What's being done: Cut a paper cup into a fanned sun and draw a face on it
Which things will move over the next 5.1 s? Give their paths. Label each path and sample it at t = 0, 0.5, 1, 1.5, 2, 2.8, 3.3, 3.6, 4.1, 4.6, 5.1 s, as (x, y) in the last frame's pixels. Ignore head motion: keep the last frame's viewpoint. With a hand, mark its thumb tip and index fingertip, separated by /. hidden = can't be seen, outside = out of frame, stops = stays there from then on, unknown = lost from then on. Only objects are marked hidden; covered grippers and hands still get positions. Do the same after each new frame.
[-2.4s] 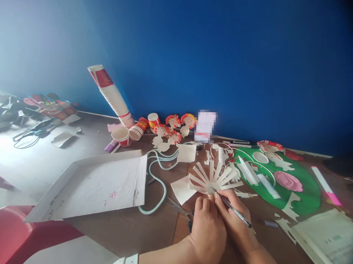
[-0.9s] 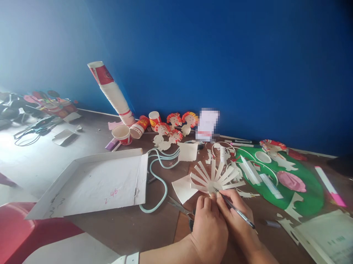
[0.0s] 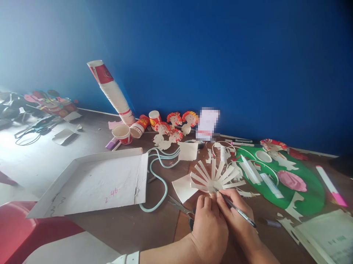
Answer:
black and silver pen: (237, 208) (236, 207) (236, 207) (236, 208) (245, 213) (241, 209) stops
right hand: (219, 196)/(220, 195) (219, 195)/(219, 194) (219, 195)/(219, 194) (218, 194)/(219, 193) (226, 195)/(227, 193) (224, 195)/(225, 194) stops

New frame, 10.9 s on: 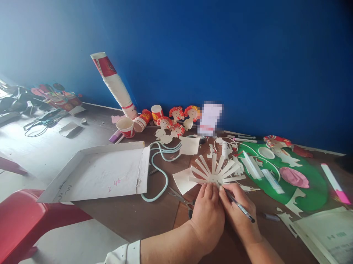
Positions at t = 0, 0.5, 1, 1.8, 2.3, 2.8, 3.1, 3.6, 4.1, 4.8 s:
black and silver pen: (238, 204) (238, 203) (238, 203) (237, 202) (237, 202) (251, 205) (251, 204) (253, 208) (264, 212) (254, 208)
left hand: (224, 206)/(223, 188) (225, 207)/(223, 188) (225, 207)/(222, 188) (224, 207)/(222, 187) (225, 206)/(223, 188) (222, 205)/(221, 188) (222, 206)/(220, 189) (219, 205)/(221, 189) (223, 207)/(222, 202) (216, 203)/(217, 195)
right hand: (222, 189)/(223, 189) (222, 189)/(222, 189) (222, 189)/(222, 189) (222, 188)/(222, 188) (222, 188)/(222, 188) (231, 187)/(233, 185) (232, 186)/(234, 183) (233, 189)/(234, 182) (242, 191)/(243, 185) (233, 192)/(233, 188)

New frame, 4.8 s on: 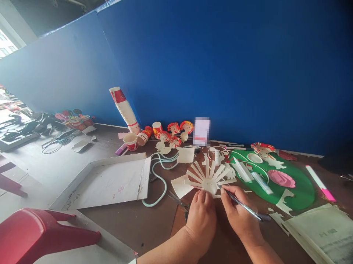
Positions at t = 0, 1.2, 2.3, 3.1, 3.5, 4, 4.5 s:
black and silver pen: (242, 204) (230, 204) stops
right hand: (223, 191)/(224, 188) (214, 193)/(215, 192) stops

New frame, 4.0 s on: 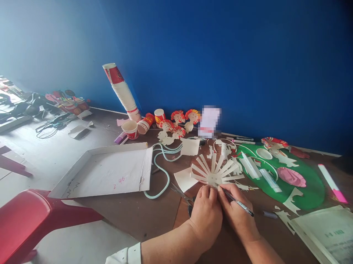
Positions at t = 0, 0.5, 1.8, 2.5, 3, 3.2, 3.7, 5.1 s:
black and silver pen: (236, 201) (236, 200) (236, 200) (236, 200) (235, 199) (235, 199) (235, 199) (245, 203)
right hand: (221, 189)/(220, 188) (220, 188)/(220, 187) (220, 187)/(220, 187) (220, 188)/(220, 187) (219, 187)/(219, 187) (219, 187)/(219, 187) (219, 187)/(219, 187) (225, 188)/(227, 185)

